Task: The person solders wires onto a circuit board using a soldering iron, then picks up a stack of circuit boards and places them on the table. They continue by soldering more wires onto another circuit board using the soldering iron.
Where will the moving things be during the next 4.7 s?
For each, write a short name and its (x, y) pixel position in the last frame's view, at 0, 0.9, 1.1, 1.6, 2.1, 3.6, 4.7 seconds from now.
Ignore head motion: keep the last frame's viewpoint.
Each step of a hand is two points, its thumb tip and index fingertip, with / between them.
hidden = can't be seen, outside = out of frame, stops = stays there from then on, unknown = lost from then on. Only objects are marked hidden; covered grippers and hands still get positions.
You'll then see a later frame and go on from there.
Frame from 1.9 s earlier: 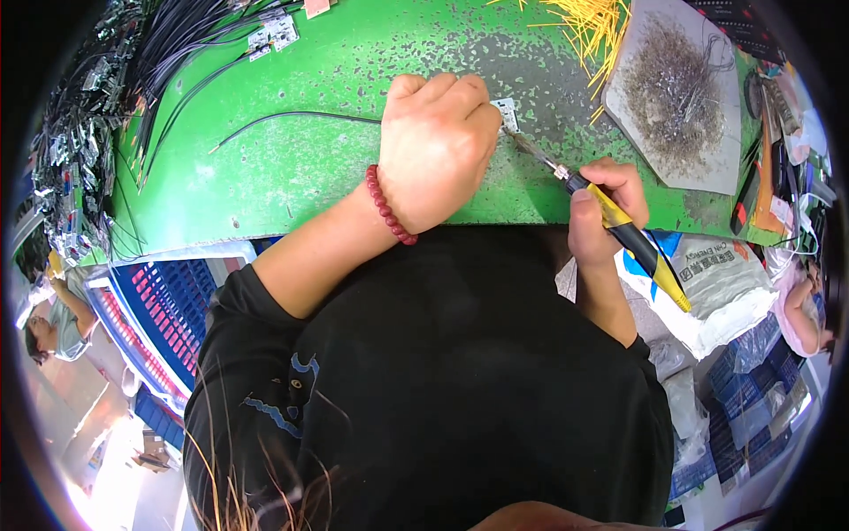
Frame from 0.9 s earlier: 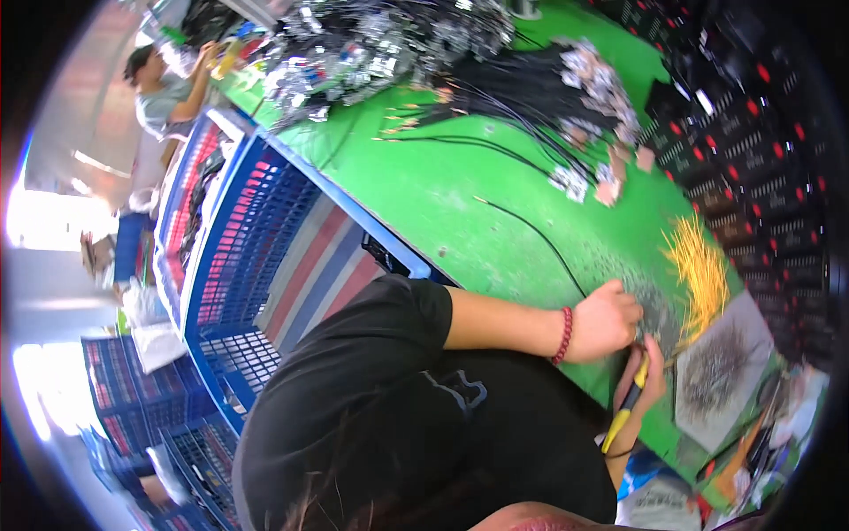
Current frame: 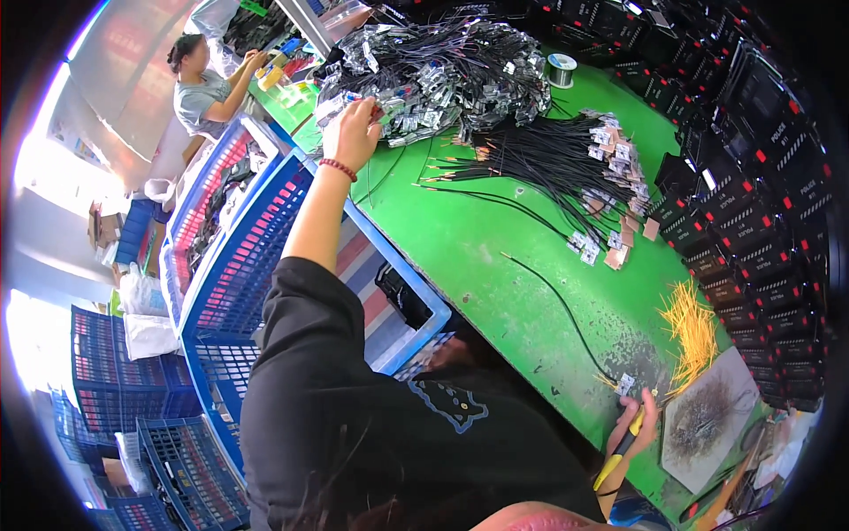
yellow and black soldering iron: (634, 427) (734, 426) (719, 437) (669, 434) (626, 418) (638, 438) (650, 440)
stack of circuit boards with black wires: (342, 106) (722, 359) (723, 357) (693, 245) (548, 263) stops
left hand: (377, 126)/(373, 101) (694, 350)/(710, 346) (698, 345)/(697, 338) (683, 252)/(685, 247) (548, 265)/(570, 234) (619, 395)/(619, 391) (619, 392)/(623, 390)
right hand: (633, 405)/(647, 389) (713, 379)/(748, 387) (716, 394)/(737, 399) (658, 410)/(674, 401) (624, 393)/(633, 385) (626, 407)/(650, 402) (649, 417)/(664, 401)

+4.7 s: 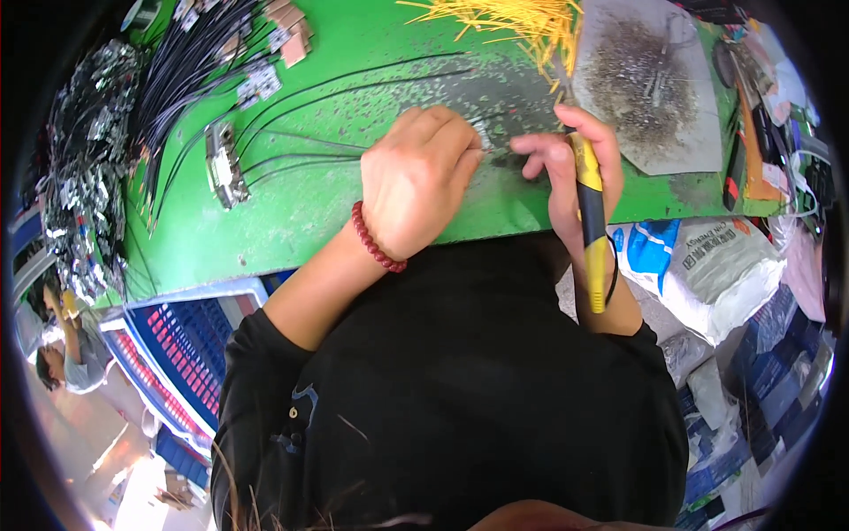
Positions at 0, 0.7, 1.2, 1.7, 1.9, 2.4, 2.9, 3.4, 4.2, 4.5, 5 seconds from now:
yellow and black soldering iron: (586, 173) (701, 183) (706, 191) (607, 194) (604, 192) (600, 195) (601, 191) (598, 193) (594, 133) (571, 146) (584, 168)
left hand: (473, 153)/(471, 148) (457, 154)/(462, 148) (463, 150)/(462, 145) (470, 142)/(465, 142) (469, 141)/(464, 141) (468, 140)/(464, 140) (468, 139)/(461, 139) (467, 136)/(457, 137) (467, 141)/(462, 132) (481, 133)/(470, 127) (479, 151)/(473, 145)
right hand: (549, 145)/(551, 105) (683, 150)/(687, 144) (692, 167)/(696, 156) (574, 181)/(583, 167) (568, 179)/(579, 166) (560, 178)/(571, 165) (565, 177)/(577, 164) (556, 175)/(568, 162) (539, 111)/(552, 73) (506, 115)/(524, 80) (524, 144)/(551, 109)

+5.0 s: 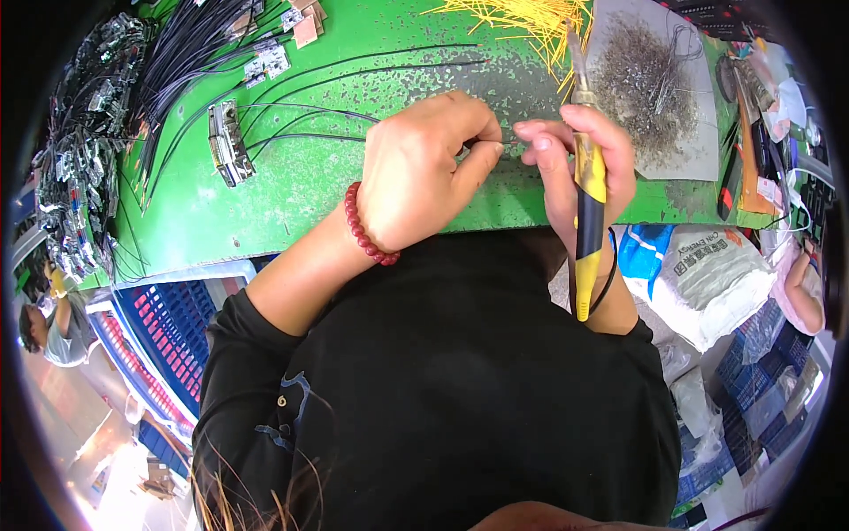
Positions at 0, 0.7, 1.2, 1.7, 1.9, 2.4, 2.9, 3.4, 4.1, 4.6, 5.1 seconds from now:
yellow and black soldering iron: (589, 166) (617, 173) (605, 184) (610, 182) (605, 180) (602, 180) (613, 177) (606, 172) (575, 150) (575, 126) (563, 160)
left hand: (487, 142)/(482, 136) (476, 126)/(470, 124) (471, 122)/(467, 123) (473, 121)/(469, 122) (473, 120)/(469, 122) (476, 119)/(471, 121) (477, 118)/(470, 119) (441, 65)/(432, 60) (440, 107)/(439, 98) (459, 139)/(461, 130) (473, 145)/(466, 135)
right hand: (532, 139)/(562, 107) (601, 148)/(585, 106) (566, 163)/(579, 153) (574, 164)/(585, 152) (567, 164)/(581, 152) (564, 163)/(577, 151) (577, 164)/(587, 149) (570, 154)/(592, 133) (519, 128)/(534, 90) (514, 89)/(532, 51) (505, 133)/(528, 95)

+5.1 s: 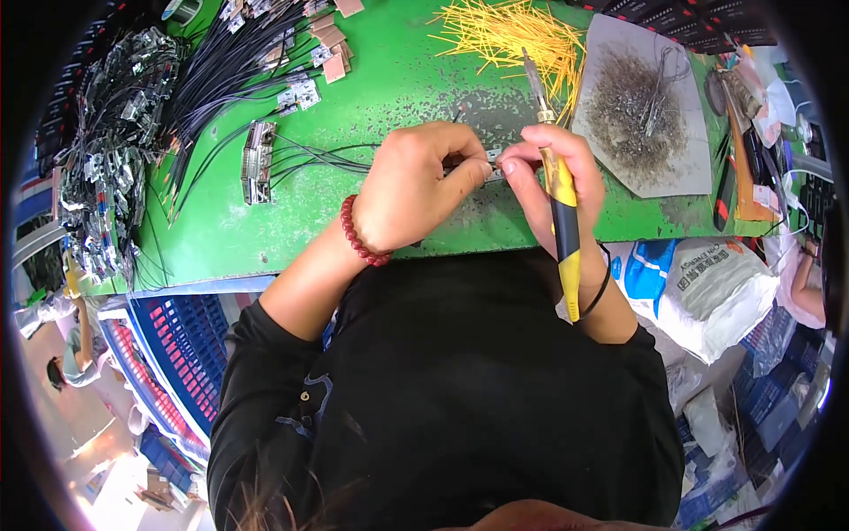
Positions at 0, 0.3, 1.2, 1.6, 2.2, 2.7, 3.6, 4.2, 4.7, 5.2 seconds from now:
yellow and black soldering iron: (560, 183) (575, 190) (560, 164) (529, 180) (529, 188) (602, 196) (698, 214) (601, 229) (585, 230) (595, 226)
left hand: (483, 173)/(476, 165) (478, 170)/(471, 167) (483, 180)/(477, 177) (470, 184)/(463, 183) (471, 185)/(466, 179) (480, 174)/(482, 168) (470, 178)/(470, 177) (478, 172)/(478, 170) (480, 175)/(484, 165) (478, 172)/(482, 165)
right hand: (509, 162)/(528, 128) (522, 168)/(545, 137) (501, 166)/(506, 123) (515, 171)/(485, 159) (507, 179)/(488, 160) (564, 177)/(568, 139) (680, 181)/(686, 182) (572, 214)/(581, 204) (551, 217)/(563, 207) (561, 213)/(573, 203)

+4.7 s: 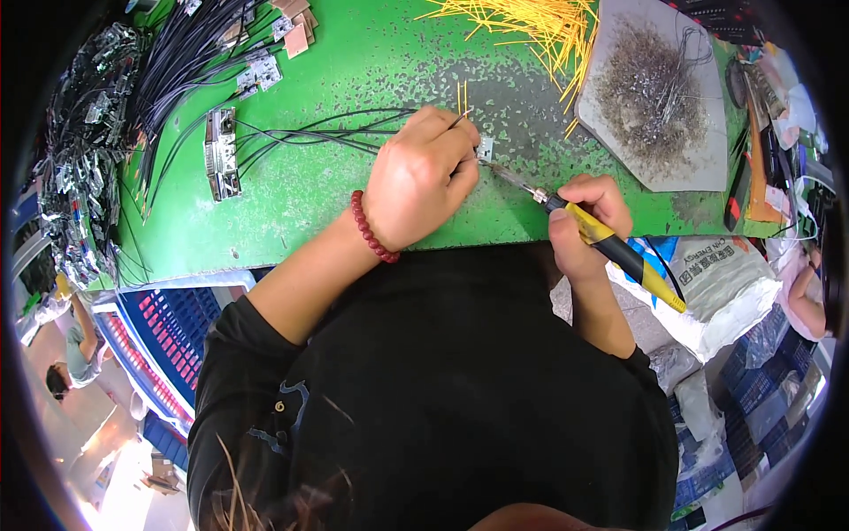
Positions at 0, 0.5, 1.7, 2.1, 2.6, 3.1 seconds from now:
yellow and black soldering iron: (588, 227) (599, 224) (609, 192) (542, 112) (542, 132) (555, 173)
right hand: (550, 210)/(564, 198) (561, 206)/(576, 194) (576, 162)/(577, 112) (489, 94)/(497, 57) (506, 122)/(504, 83) (510, 148)/(521, 116)

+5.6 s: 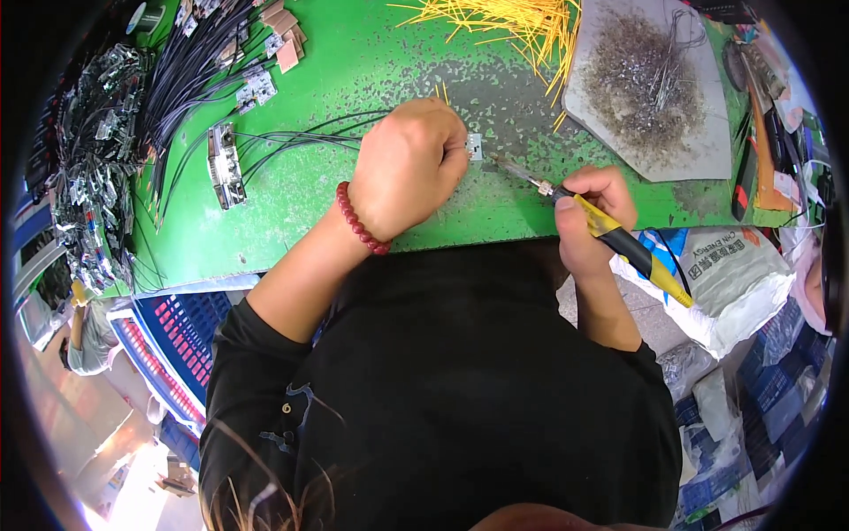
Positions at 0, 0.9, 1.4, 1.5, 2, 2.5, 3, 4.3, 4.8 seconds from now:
yellow and black soldering iron: (597, 219) (593, 219) (597, 218) (597, 217) (590, 217) (591, 218) (598, 219) (580, 208) (572, 208)
right hand: (555, 197)/(571, 185) (553, 198)/(568, 187) (557, 196)/(573, 185) (557, 197)/(572, 186) (549, 196)/(565, 185) (545, 194)/(563, 184) (557, 199)/(573, 185) (537, 191)/(561, 169) (528, 177)/(530, 144)

